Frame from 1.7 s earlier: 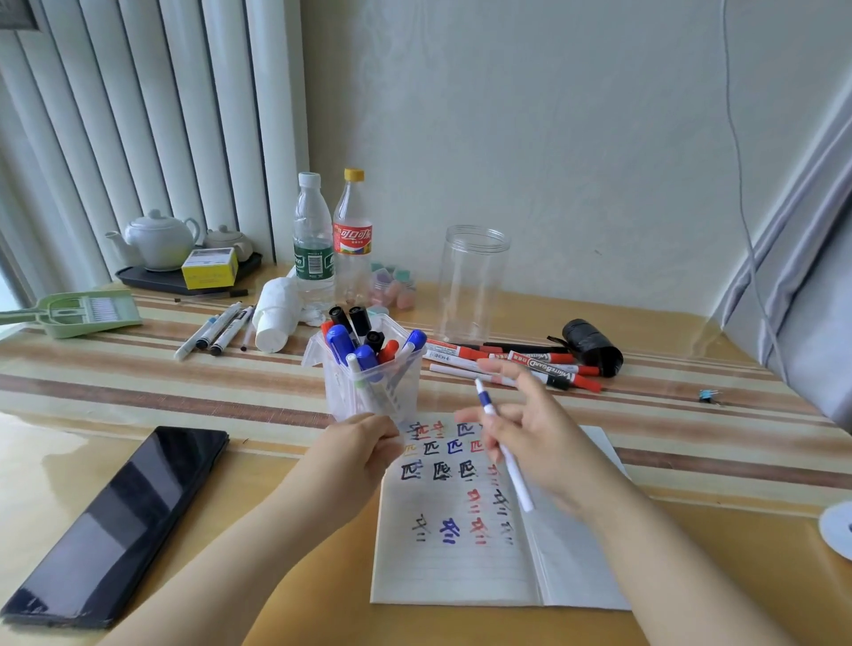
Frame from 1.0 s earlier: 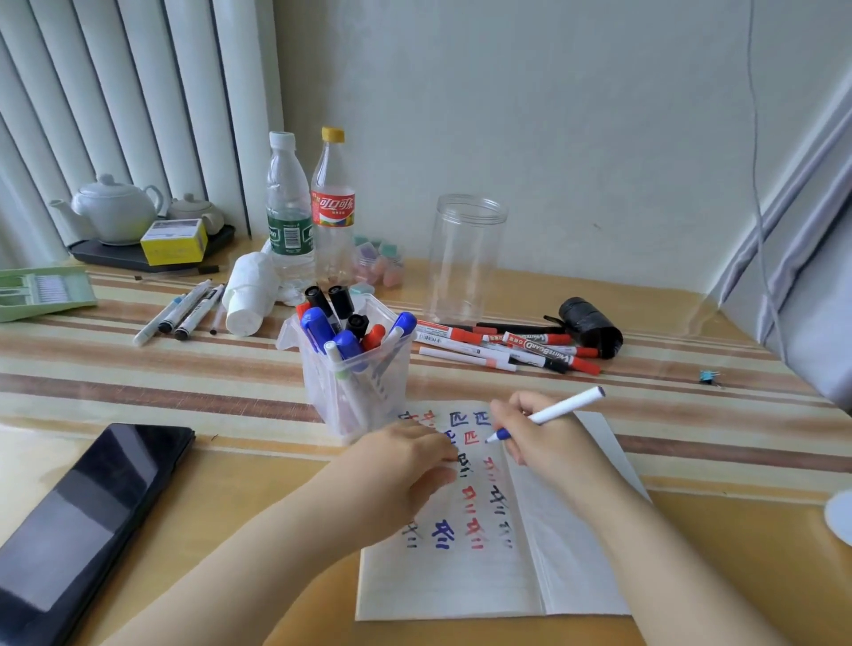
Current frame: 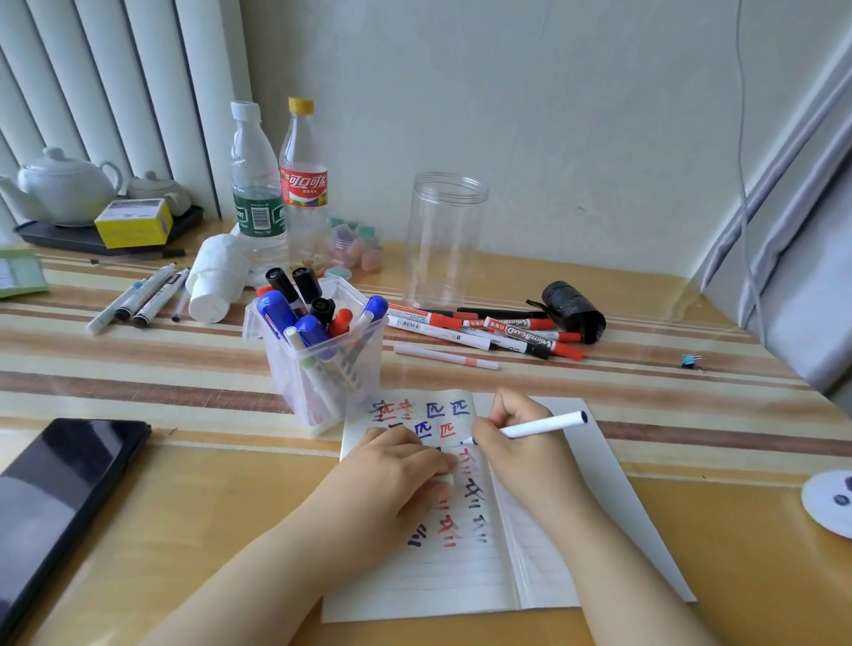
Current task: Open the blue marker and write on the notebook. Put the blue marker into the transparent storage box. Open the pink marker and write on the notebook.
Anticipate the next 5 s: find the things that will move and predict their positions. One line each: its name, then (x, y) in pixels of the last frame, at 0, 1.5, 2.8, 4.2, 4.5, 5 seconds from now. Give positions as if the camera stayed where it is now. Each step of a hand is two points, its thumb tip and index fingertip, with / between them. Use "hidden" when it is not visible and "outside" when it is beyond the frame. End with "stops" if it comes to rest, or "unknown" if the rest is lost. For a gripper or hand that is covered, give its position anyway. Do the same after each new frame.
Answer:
slim white marker with blue tip: (530, 428) (537, 427) (495, 397) hidden hidden hidden
slim white marker with pink tip: (446, 357) (446, 357) (446, 357) (467, 320) (507, 391) (485, 441)
left hand: (447, 482)/(457, 469) (445, 465)/(449, 456) (402, 438)/(406, 461) (423, 357)/(432, 340) (443, 397)/(434, 397) (395, 503)/(398, 509)
right hand: (479, 424)/(501, 443) (486, 420)/(507, 438) (406, 405)/(449, 422) (471, 355)/(470, 359) (456, 401)/(449, 405) (374, 537)/(369, 467)

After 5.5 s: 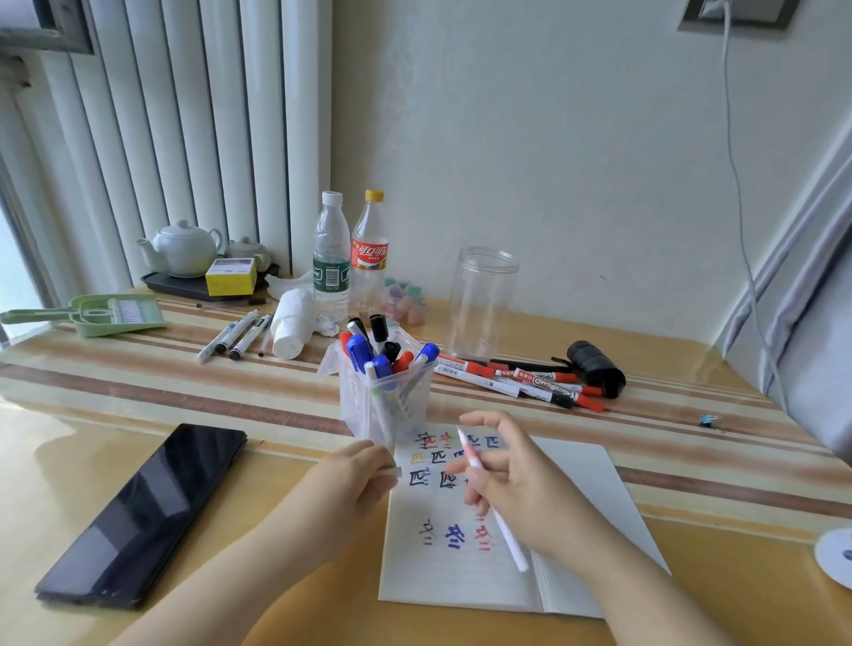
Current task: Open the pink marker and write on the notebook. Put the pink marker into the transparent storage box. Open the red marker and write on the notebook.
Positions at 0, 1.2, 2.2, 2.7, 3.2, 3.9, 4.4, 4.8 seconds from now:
slim white marker with pink tip: (493, 503) (470, 486) (475, 485) (482, 482) (500, 457) (519, 447) (378, 325) hidden
left hand: (395, 463)/(396, 469) (392, 494)/(401, 491) (392, 489)/(401, 489) (393, 487)/(402, 490) (413, 477)/(417, 475) (448, 478)/(447, 501) (351, 302)/(353, 297) (437, 340)/(446, 319)
right hand: (468, 464)/(455, 433) (419, 473)/(444, 492) (425, 474)/(447, 494) (438, 473)/(457, 491) (438, 440)/(463, 468) (446, 442)/(483, 470) (482, 385)/(478, 420) (510, 396)/(506, 400)

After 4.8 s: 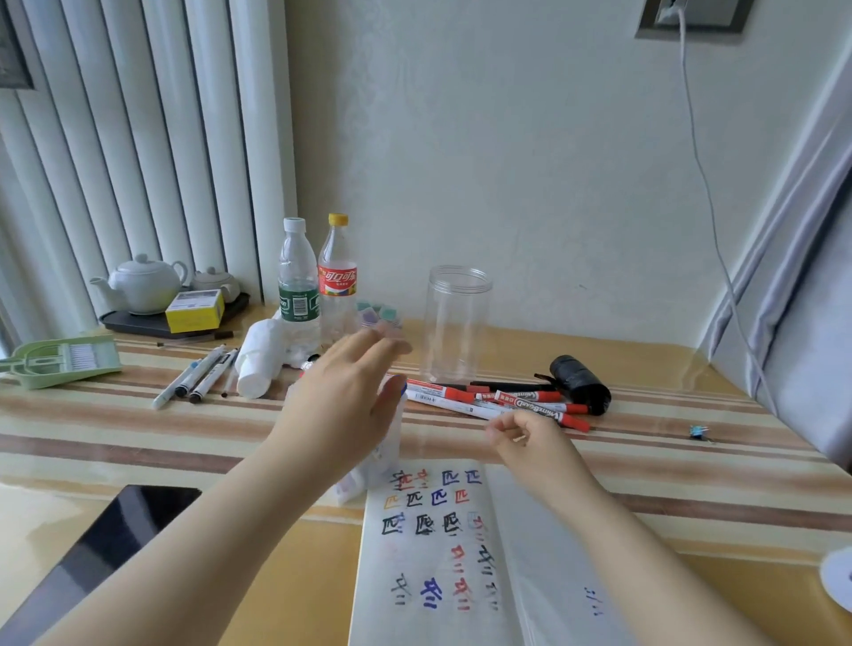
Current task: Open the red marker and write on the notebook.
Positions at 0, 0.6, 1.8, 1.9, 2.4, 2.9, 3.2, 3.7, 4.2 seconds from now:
red whiteboard marker: (441, 390) (420, 385) (421, 600) (438, 581) (484, 529) (474, 524) stops
left hand: (399, 378)/(407, 353) (457, 445)/(466, 422) (422, 579)/(414, 573) (409, 554)/(394, 564) (363, 503)/(364, 482) (374, 532)/(379, 515) (368, 531)/(380, 522) (363, 532)/(376, 527) (366, 525)/(376, 523)
right hand: (486, 427)/(483, 431) (441, 391)/(441, 384) (394, 623)/(385, 522) (410, 579)/(408, 491) (469, 487)/(431, 473) (433, 495)/(436, 527) (423, 519)/(446, 537) (429, 522)/(450, 542) (423, 531)/(451, 550)

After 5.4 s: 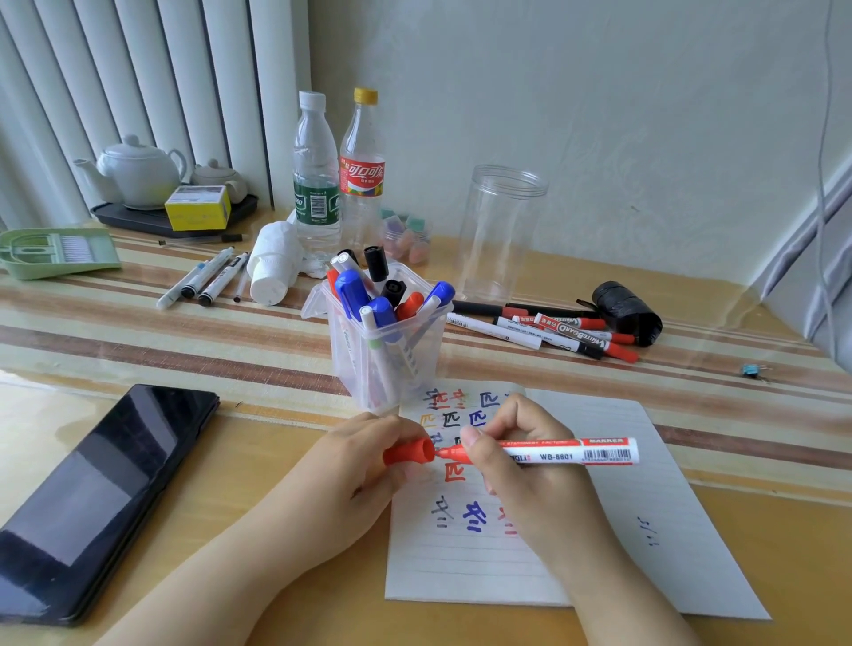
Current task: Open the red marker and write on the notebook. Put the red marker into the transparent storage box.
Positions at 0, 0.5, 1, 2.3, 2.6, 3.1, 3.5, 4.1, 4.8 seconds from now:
red whiteboard marker: (539, 452) (502, 447) (497, 446) (367, 249) (361, 260) stops
red whiteboard marker: (586, 337) (586, 337) (586, 337) (586, 337) (586, 337) (580, 337) (623, 331) (483, 517) (474, 531)
left hand: (421, 465)/(438, 444) (438, 474)/(437, 461) (440, 474)/(436, 469) (381, 241)/(373, 214) (486, 282)/(485, 264) (536, 360)/(544, 333) (566, 353)/(560, 330) (488, 514)/(474, 508) (456, 520)/(450, 522)
right hand: (467, 435)/(484, 456) (482, 418)/(456, 443) (457, 419)/(497, 457) (551, 338)/(541, 351) (553, 352)/(545, 348) (618, 352)/(593, 334) (589, 335)/(589, 336) (489, 567)/(476, 509) (439, 558)/(415, 453)

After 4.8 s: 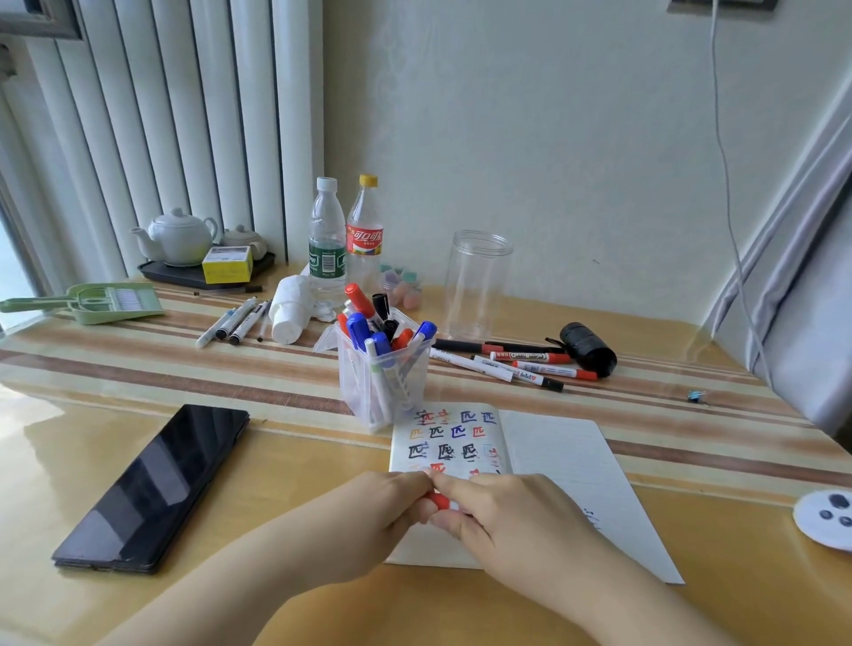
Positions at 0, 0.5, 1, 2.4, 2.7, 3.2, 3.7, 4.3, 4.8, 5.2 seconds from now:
red whiteboard marker: (446, 502) (484, 486) (519, 471) (509, 455) (520, 454) (516, 454) (536, 437) (539, 424) (430, 372) (365, 272)
left hand: (433, 495)/(430, 501) (442, 504)/(420, 519) (414, 446)/(416, 445) (428, 437)/(427, 430) (428, 436)/(428, 431) (429, 437)/(427, 430) (443, 450)/(452, 431) (507, 448)/(487, 450) (410, 383)/(406, 372) (360, 249)/(351, 243)
right hand: (417, 508)/(403, 444) (437, 520)/(463, 532) (495, 448)/(484, 404) (459, 453)/(486, 467) (477, 453)/(499, 465) (470, 449)/(493, 464) (475, 420)/(498, 444) (496, 393)/(503, 429) (445, 367)/(444, 403) (475, 323)/(468, 359)

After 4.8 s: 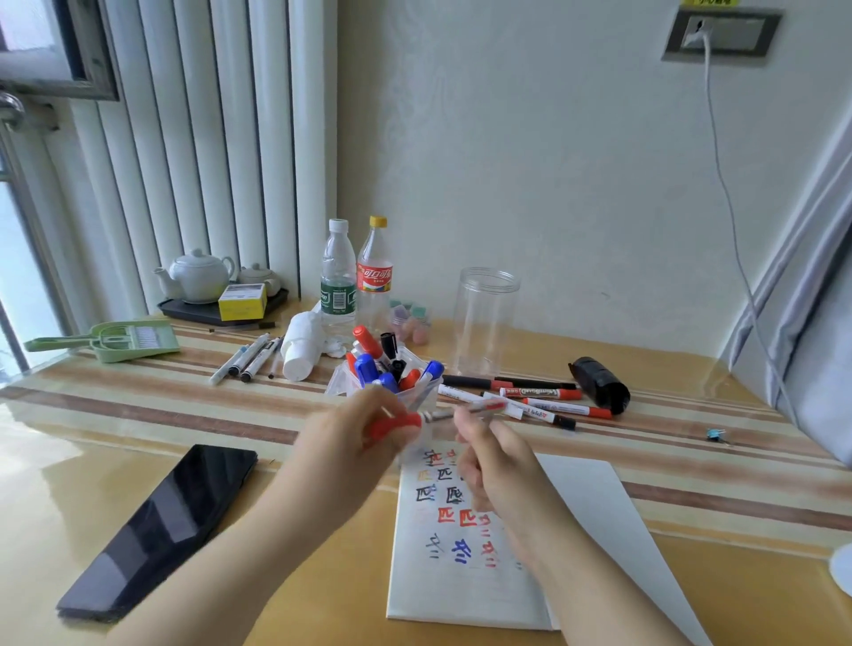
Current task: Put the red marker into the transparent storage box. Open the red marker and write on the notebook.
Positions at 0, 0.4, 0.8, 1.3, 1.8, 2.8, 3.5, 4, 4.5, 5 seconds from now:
red whiteboard marker: (437, 414) (372, 315) (381, 352) stops
white marker with red cap and end: (566, 408) (566, 408) (566, 408) (566, 408) (554, 407) (513, 486) (453, 539) (470, 522) (488, 504) (507, 486)
left hand: (416, 428)/(411, 416) (367, 294)/(359, 289) (384, 351)/(383, 342) (508, 401)/(507, 393) (505, 424)/(512, 403) (467, 492)/(464, 506) (447, 532)/(441, 547) (444, 538)/(435, 562) (447, 543)/(433, 565) (415, 496)/(406, 508)
right hand: (451, 411)/(450, 447) (481, 365)/(475, 402) (478, 383)/(470, 405) (542, 415)/(541, 430) (595, 414)/(573, 401) (497, 497)/(513, 522) (441, 553)/(449, 527) (454, 552)/(466, 559) (445, 557)/(467, 566) (501, 489)/(486, 432)

